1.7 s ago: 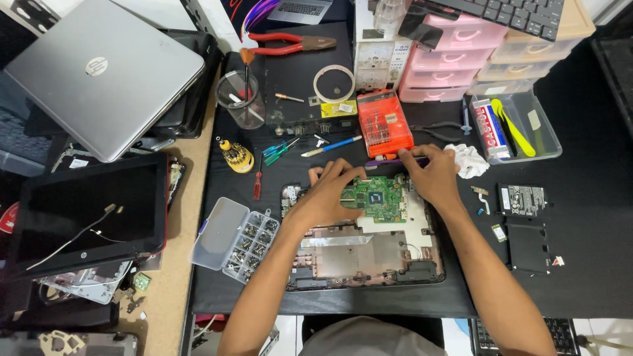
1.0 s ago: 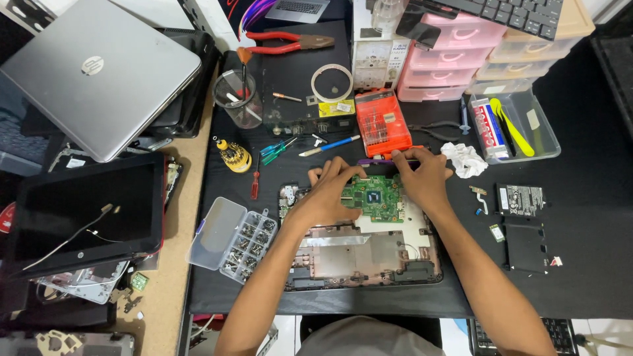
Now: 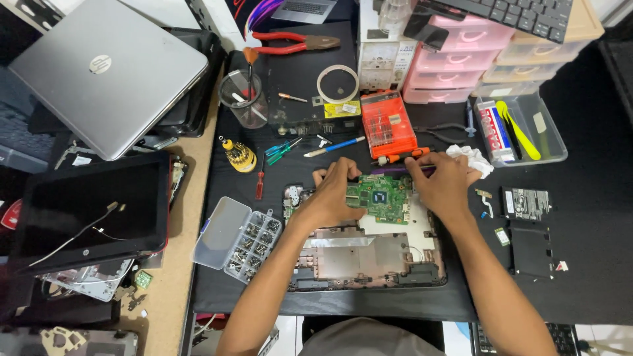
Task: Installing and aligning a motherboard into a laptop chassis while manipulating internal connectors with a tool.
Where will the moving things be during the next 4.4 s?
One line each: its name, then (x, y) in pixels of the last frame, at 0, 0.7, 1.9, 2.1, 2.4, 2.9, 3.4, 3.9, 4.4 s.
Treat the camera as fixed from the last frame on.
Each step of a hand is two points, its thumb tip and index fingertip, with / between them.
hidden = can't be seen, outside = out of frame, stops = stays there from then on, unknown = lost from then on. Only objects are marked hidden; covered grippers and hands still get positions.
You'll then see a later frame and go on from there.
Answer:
purple toothbrush: (405, 169) (398, 171) (415, 170) (386, 171) (385, 172) (379, 173) (367, 180) (367, 172) (394, 182)
left hand: (361, 211)/(354, 179) (360, 212)/(353, 178) (361, 212)/(352, 180) (361, 211)/(353, 180) (362, 212)/(354, 181) (337, 217)/(337, 179) stops
right hand: (405, 161)/(414, 166) (400, 162)/(408, 167) (417, 162)/(425, 167) (383, 168)/(393, 170) (381, 166)/(390, 166) (375, 167)/(382, 169) (360, 172)/(369, 172) (355, 174)/(365, 173) (399, 181)/(401, 179)

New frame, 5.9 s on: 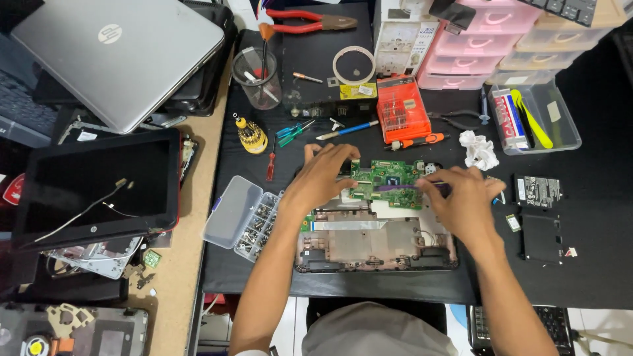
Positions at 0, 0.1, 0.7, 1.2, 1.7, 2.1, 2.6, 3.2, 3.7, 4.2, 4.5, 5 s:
purple toothbrush: (411, 186) (399, 189) (392, 182) (408, 185) (404, 184) (403, 185) (391, 189) (394, 195) (387, 198) (383, 201) (383, 201) (392, 198)
left hand: (352, 186)/(358, 158) (352, 185)/(359, 158) (353, 177)/(362, 156) (351, 184)/(356, 171) (353, 198)/(351, 196) (356, 196)/(353, 197) (358, 194)/(355, 194) stops
right hand: (420, 185)/(423, 186) (402, 185)/(408, 188) (394, 177)/(399, 179) (410, 182)/(413, 181) (407, 180)/(408, 180) (407, 179)/(408, 179) (391, 186)/(394, 186) (395, 194)/(407, 194) (389, 200)/(403, 202) (384, 200)/(398, 204) (386, 202)/(400, 205) (394, 200)/(409, 201)

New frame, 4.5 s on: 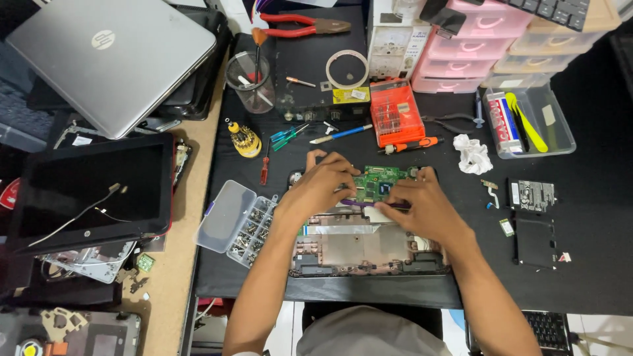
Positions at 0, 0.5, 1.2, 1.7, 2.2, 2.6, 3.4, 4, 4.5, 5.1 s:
purple toothbrush: (376, 205) (385, 202) (391, 199) (405, 189) (400, 188) (401, 191) (383, 175) (378, 172) (379, 163) (390, 166)
left hand: (354, 195)/(349, 195) (354, 196)/(349, 195) (354, 196)/(348, 195) (354, 198)/(349, 195) (355, 203)/(355, 185) (350, 212)/(361, 170) (342, 208)/(358, 161) stops
right hand: (379, 206)/(393, 209) (387, 204)/(402, 205) (393, 199)/(404, 201) (414, 186)/(414, 187) (404, 185)/(409, 188) (405, 185)/(410, 187) (385, 170)/(388, 171) (382, 165)/(387, 165) (378, 165)/(388, 166) (393, 162)/(402, 164)

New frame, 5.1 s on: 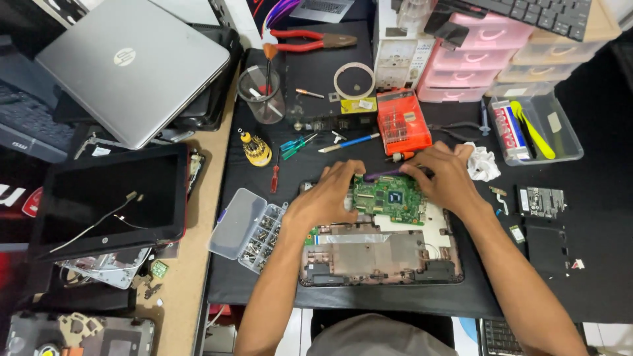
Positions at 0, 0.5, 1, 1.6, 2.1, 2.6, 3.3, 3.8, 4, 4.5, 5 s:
purple toothbrush: (398, 172) (396, 175) (399, 184) (404, 173) (419, 173) (410, 174) (414, 203) (419, 213) (424, 207) (428, 208) (435, 206)
left hand: (353, 215)/(362, 168) (354, 213)/(363, 167) (354, 213)/(362, 171) (355, 215)/(367, 180) (357, 214)/(368, 191) (356, 216)/(365, 195) stops
right hand: (401, 168)/(409, 170) (398, 176)/(406, 179) (405, 177)/(410, 178) (409, 172)/(412, 172) (417, 178)/(418, 176) (411, 179)/(414, 179) (419, 201)/(421, 202) (425, 208)/(427, 210) (434, 205)/(435, 205) (435, 199)/(442, 202) (440, 201)/(441, 198)

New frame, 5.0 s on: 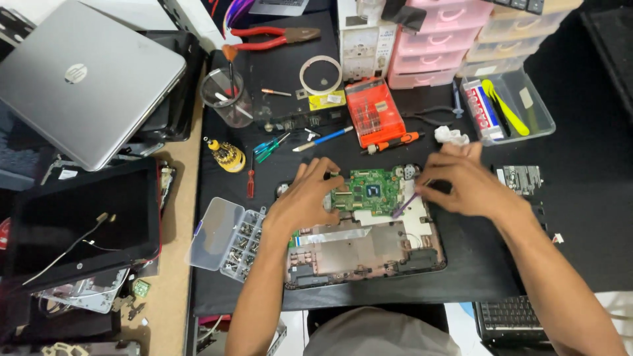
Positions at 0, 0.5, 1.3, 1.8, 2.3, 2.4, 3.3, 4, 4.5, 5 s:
purple toothbrush: (414, 196) (418, 205) (436, 197) (443, 180) (431, 172) (418, 178) (434, 150) (424, 161) (417, 170) (407, 171)
right hand: (418, 190)/(420, 187) (424, 204)/(427, 202) (441, 193)/(446, 196) (449, 178)/(454, 181) (431, 174)/(437, 176) (423, 174)/(430, 176) (436, 148)/(440, 148) (433, 153)/(434, 157) (421, 167)/(424, 171) (411, 173)/(416, 176)

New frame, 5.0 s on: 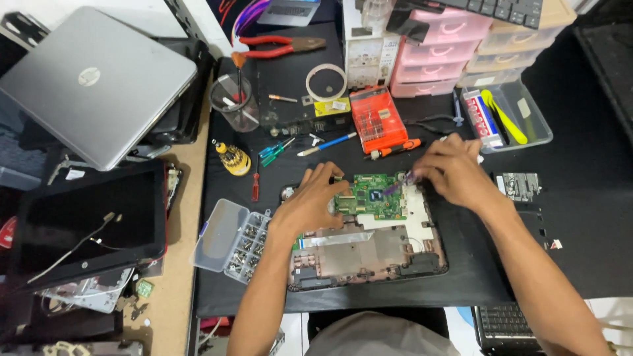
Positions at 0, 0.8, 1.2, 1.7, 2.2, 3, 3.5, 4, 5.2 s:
purple toothbrush: (409, 178) (388, 186) (389, 177) (380, 189) (370, 176) (366, 172) (369, 187) (385, 169) (390, 170)
left hand: (338, 219)/(346, 200) (337, 219)/(345, 201) (336, 219)/(345, 201) (338, 218)/(348, 179) (338, 219)/(346, 177) (338, 220)/(343, 175) (338, 218)/(343, 175) (338, 218)/(344, 177) (337, 219)/(347, 179)
right hand: (414, 180)/(419, 183) (390, 183)/(396, 187) (393, 177)/(397, 181) (386, 179)/(385, 182) (371, 175)/(369, 178) (370, 168)/(364, 174) (381, 171)/(376, 182) (392, 172)/(388, 174) (396, 169)/(398, 172)

